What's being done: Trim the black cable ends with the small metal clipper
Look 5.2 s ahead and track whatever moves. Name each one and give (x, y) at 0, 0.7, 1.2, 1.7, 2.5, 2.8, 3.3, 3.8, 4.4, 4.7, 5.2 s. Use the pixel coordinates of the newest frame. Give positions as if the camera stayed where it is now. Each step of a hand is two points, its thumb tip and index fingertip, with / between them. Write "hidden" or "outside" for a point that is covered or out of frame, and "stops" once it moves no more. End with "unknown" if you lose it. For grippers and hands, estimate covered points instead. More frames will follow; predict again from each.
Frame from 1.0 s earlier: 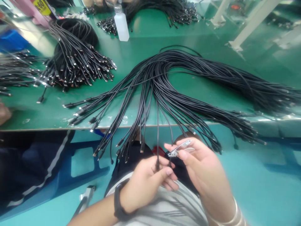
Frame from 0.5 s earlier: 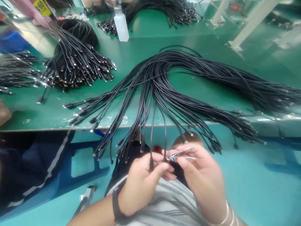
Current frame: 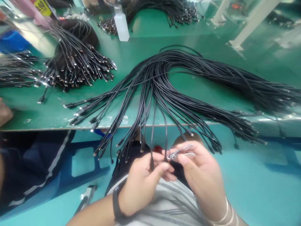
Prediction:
black cable: (166, 129) (168, 130) (168, 131) (168, 130) (173, 130) (179, 131) hidden hidden hidden hidden hidden
black cable: (153, 126) (151, 127) (151, 127) (155, 128) (156, 127) (160, 130) (161, 126) (160, 127) (161, 126) stops
left hand: (168, 161)/(166, 163) (175, 166)/(163, 161) (177, 167)/(163, 164) (169, 160)/(169, 167) (175, 165)/(173, 165) (167, 165)/(182, 161) (171, 165)/(169, 167) (173, 164)/(167, 168) (171, 162)/(171, 163) (169, 162)/(176, 164) (171, 163)/(174, 166)
right hand: (177, 152)/(179, 151) (179, 152)/(181, 149) (182, 149)/(182, 147) (179, 151)/(179, 149) (181, 158)/(179, 153) (210, 130)/(214, 127) (176, 151)/(177, 147) (174, 152)/(177, 152) (176, 150)/(178, 147) (176, 152)/(177, 149) (177, 149)/(177, 147)

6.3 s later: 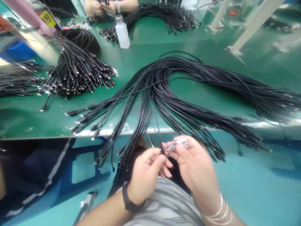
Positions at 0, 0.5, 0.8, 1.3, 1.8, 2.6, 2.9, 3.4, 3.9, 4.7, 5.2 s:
small metal clipper: (177, 144) (176, 141) (178, 141) (174, 143) (173, 143) (176, 154) (176, 152) (178, 140) (176, 136) (167, 134) (170, 136)
black cable: (146, 132) (146, 132) (146, 132) (146, 132) (146, 132) (146, 132) (146, 132) (147, 132) (152, 125) (153, 121) (151, 123)
left hand: (165, 153)/(166, 156) (166, 154)/(169, 159) (166, 154)/(171, 157) (171, 155)/(160, 162) (170, 156)/(161, 164) (169, 156)/(169, 162) (169, 156)/(169, 164) (161, 151)/(165, 164) (162, 144)/(161, 145) (165, 146)/(162, 146) (165, 146)/(158, 148)
right hand: (176, 142)/(176, 141) (175, 141)/(176, 139) (178, 138)/(178, 137) (171, 144)/(173, 142) (169, 141)/(172, 140) (172, 159)/(175, 151) (171, 155)/(177, 149) (176, 142)/(175, 137) (176, 137)/(177, 133) (165, 136)/(166, 133) (168, 135)/(169, 133)

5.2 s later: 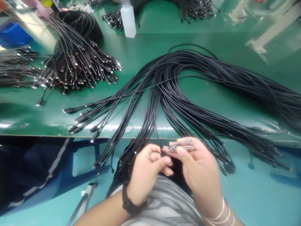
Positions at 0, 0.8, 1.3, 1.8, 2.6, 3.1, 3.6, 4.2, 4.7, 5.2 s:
small metal clipper: (179, 146) (177, 146) (179, 146) (181, 154) (181, 152) (177, 150) (185, 153) (226, 143) (177, 162) (178, 162)
black cable: (156, 127) (160, 128) (162, 128) (163, 129) (165, 128) (163, 128) (168, 137) hidden hidden hidden
bunch of black cables: hidden hidden hidden hidden (149, 125) (149, 125) (149, 125) (154, 131) (153, 134) (155, 137)
left hand: (171, 156)/(164, 156) (168, 155)/(172, 160) (169, 156)/(173, 159) (164, 153)/(171, 161) (166, 154)/(173, 163) (167, 156)/(172, 161) (124, 157)/(121, 153) (158, 161)/(156, 157) (158, 169)/(160, 162) (163, 171)/(163, 172)
right hand: (177, 145)/(178, 142) (175, 145)/(176, 142) (175, 142)/(177, 143) (174, 158)/(180, 151) (178, 154)/(182, 148) (175, 154)/(177, 148) (182, 157)/(180, 151) (217, 142)/(218, 137) (174, 164)/(176, 157) (175, 164)/(176, 157)

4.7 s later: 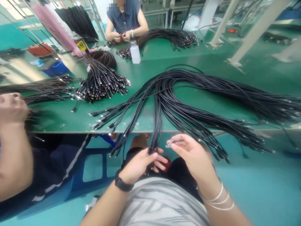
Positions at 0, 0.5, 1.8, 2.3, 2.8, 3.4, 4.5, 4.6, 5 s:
small metal clipper: (173, 142) (175, 143) (178, 141) (180, 141) (180, 142) (180, 144) (185, 133) (185, 132) (177, 130)
bunch of black cables: (157, 132) (158, 134) (157, 133) (158, 133) (157, 133) (158, 134) (160, 132) (160, 131) (162, 129)
left hand: (161, 152)/(162, 152) (164, 153)/(165, 158) (170, 152)/(169, 158) (171, 152)/(168, 158) (175, 152)/(167, 150) (175, 154)/(167, 150) (166, 140)/(168, 141) (168, 140)/(168, 141) (169, 140)/(170, 140)
right hand: (171, 142)/(173, 140) (172, 143)/(174, 141) (176, 141)/(177, 139) (178, 140)/(179, 139) (178, 141)/(180, 139) (177, 142)/(179, 142) unknown

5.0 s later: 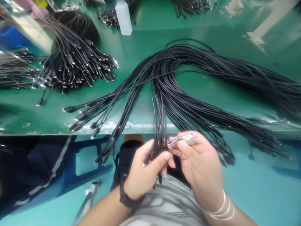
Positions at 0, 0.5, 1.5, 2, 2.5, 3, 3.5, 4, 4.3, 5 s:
small metal clipper: (182, 140) (181, 139) (181, 139) (179, 139) (177, 140) (177, 140) (178, 140) (174, 143) (179, 143) (220, 143)
bunch of black cables: (160, 129) (160, 128) (160, 128) (158, 128) (155, 128) (155, 128) (156, 129) (152, 129) (148, 130) (154, 140)
left hand: (171, 152)/(171, 149) (171, 150)/(171, 147) (171, 151)/(170, 151) (166, 148)/(168, 152) (169, 150)/(162, 151) (169, 148)/(163, 150) (170, 149)/(164, 151) (157, 152)/(153, 145) (135, 141)/(143, 142) (156, 182)/(159, 183)
right hand: (177, 139)/(180, 137) (177, 139)/(180, 138) (177, 138)/(179, 136) (176, 138)/(178, 136) (174, 139)/(175, 137) (173, 140)/(175, 139) (174, 137)/(176, 139) (168, 145)/(170, 143) (180, 141)/(177, 141) (210, 143)/(213, 137)

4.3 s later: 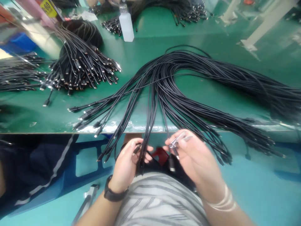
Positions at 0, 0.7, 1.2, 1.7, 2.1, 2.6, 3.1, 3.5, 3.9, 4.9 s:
small metal clipper: (178, 140) (216, 139) (190, 166) (193, 169) (194, 166) (195, 166) (193, 168) (192, 166) (190, 163) (185, 161)
bunch of black cables: (149, 129) (154, 139) (162, 140) (162, 140) (162, 141) (166, 142) (165, 142) (166, 142) (163, 141) (163, 139)
left hand: (137, 139)/(144, 140) (157, 177)/(159, 179) (178, 177)/(178, 174) (180, 176)/(177, 176) (185, 180)/(175, 172) (182, 177)/(179, 179) (184, 177)/(181, 181) (183, 177)/(180, 180) (186, 183)/(181, 174) (178, 172)/(174, 172)
right hand: (179, 137)/(177, 139) (206, 139)/(210, 135) (187, 166)/(187, 162) (187, 168)/(188, 167) (189, 167)/(191, 165) (191, 164)/(190, 162) (189, 168)/(188, 168) (188, 163)/(187, 165) (186, 165)/(186, 163) (180, 161)/(181, 161)

